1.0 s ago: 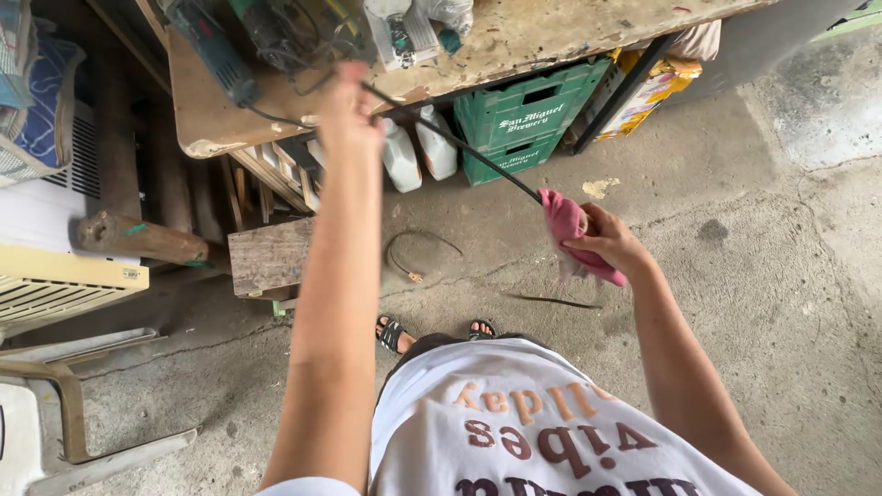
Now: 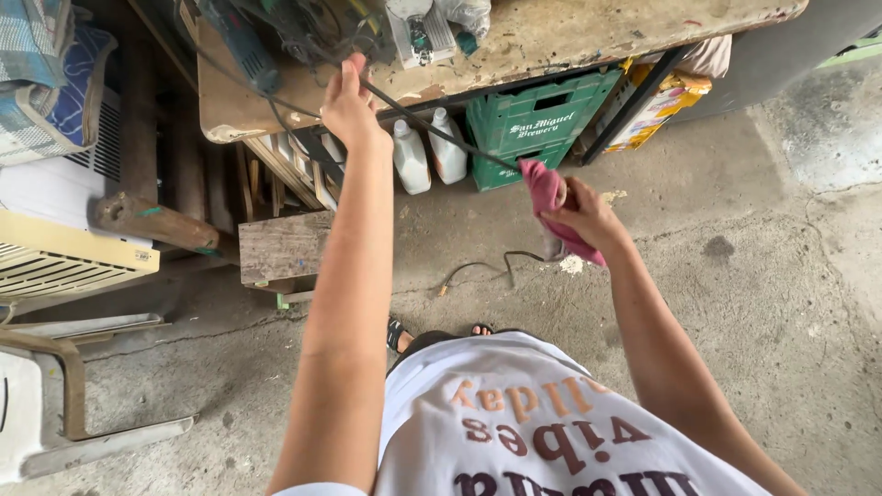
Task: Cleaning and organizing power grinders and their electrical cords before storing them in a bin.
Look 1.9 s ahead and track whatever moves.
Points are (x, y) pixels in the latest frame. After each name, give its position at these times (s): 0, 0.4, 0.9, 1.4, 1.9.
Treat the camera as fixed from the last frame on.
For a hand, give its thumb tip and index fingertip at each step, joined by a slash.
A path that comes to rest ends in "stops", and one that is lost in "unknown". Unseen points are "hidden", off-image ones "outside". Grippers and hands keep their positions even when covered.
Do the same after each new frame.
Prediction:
pink cleaning cloth: (554, 209) (509, 168) (542, 201) (477, 167) (534, 187)
black power cord: (441, 134) (452, 126) (389, 125) (430, 133) (461, 127)
left hand: (352, 62)/(366, 64) (481, 129)/(491, 134) (254, 69)/(279, 62) (423, 132)/(437, 133) (296, 142)/(324, 129)
right hand: (543, 210)/(555, 179) (498, 184)/(511, 160) (531, 213)/(543, 178) (477, 191)/(491, 147) (524, 200)/(540, 173)

